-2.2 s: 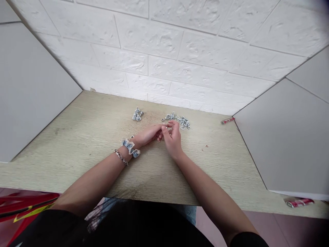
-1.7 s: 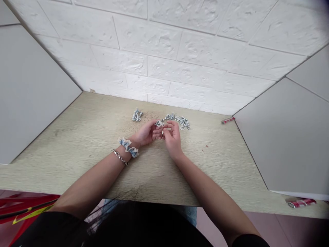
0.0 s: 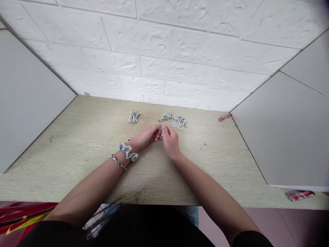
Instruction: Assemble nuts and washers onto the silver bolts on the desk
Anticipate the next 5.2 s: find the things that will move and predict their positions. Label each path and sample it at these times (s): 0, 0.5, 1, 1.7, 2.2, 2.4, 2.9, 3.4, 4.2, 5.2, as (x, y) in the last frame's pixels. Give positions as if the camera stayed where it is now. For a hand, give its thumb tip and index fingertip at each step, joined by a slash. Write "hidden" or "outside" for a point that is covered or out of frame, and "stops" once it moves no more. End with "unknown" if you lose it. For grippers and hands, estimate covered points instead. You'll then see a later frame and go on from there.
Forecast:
right hand: (162, 127)/(162, 133) (163, 125)/(161, 134) (164, 124)/(161, 133) (162, 127)/(161, 133) (163, 125)/(160, 133) (161, 130)/(165, 128) (162, 124)/(161, 132) (164, 129)/(163, 124) (163, 130)/(160, 127) (161, 128)/(165, 134)

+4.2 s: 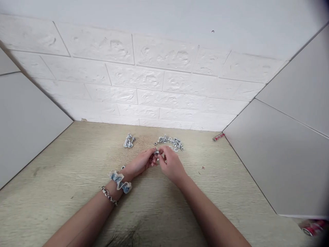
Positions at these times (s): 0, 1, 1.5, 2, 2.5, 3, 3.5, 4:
left hand: (158, 149)/(158, 156) (159, 150)/(158, 159) (160, 150)/(159, 159) (160, 150)/(159, 158) (159, 151)/(159, 157) (161, 153)/(160, 161) (160, 152)/(159, 160) (160, 155)/(162, 157)
right hand: (160, 156)/(157, 153) (158, 153)/(163, 160) (158, 154)/(162, 156) (159, 154)/(160, 156) (163, 157)/(157, 151) (157, 154)/(162, 160) (157, 156)/(156, 154) (160, 154)/(158, 154)

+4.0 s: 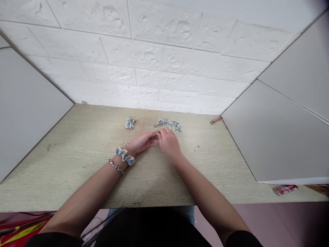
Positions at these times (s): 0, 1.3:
left hand: (159, 135)/(161, 136) (160, 141)/(159, 145)

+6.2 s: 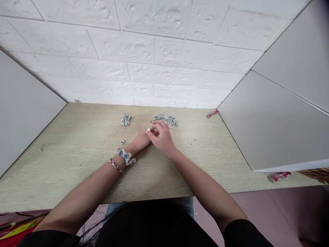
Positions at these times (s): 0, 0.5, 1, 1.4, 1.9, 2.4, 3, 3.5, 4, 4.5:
silver bolt with washer and nut: (151, 128) (150, 130) (151, 128) (152, 128) (155, 127) (156, 128) stops
right hand: (148, 131)/(150, 132) (150, 130)/(148, 129) (151, 130)/(149, 126) (151, 129)/(149, 128) (154, 127)/(153, 127) (155, 128)/(156, 129) (155, 129)/(152, 125) (152, 129)/(157, 118) (154, 126)/(157, 127) (153, 128)/(156, 128)

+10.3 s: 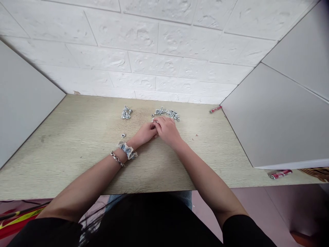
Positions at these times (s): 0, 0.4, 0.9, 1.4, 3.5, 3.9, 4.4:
left hand: (158, 131)/(156, 135) (158, 128)/(154, 134) (158, 129)/(155, 133) (157, 128)/(157, 132) (160, 131)/(162, 131) (155, 128)/(156, 131) (155, 128)/(158, 130)

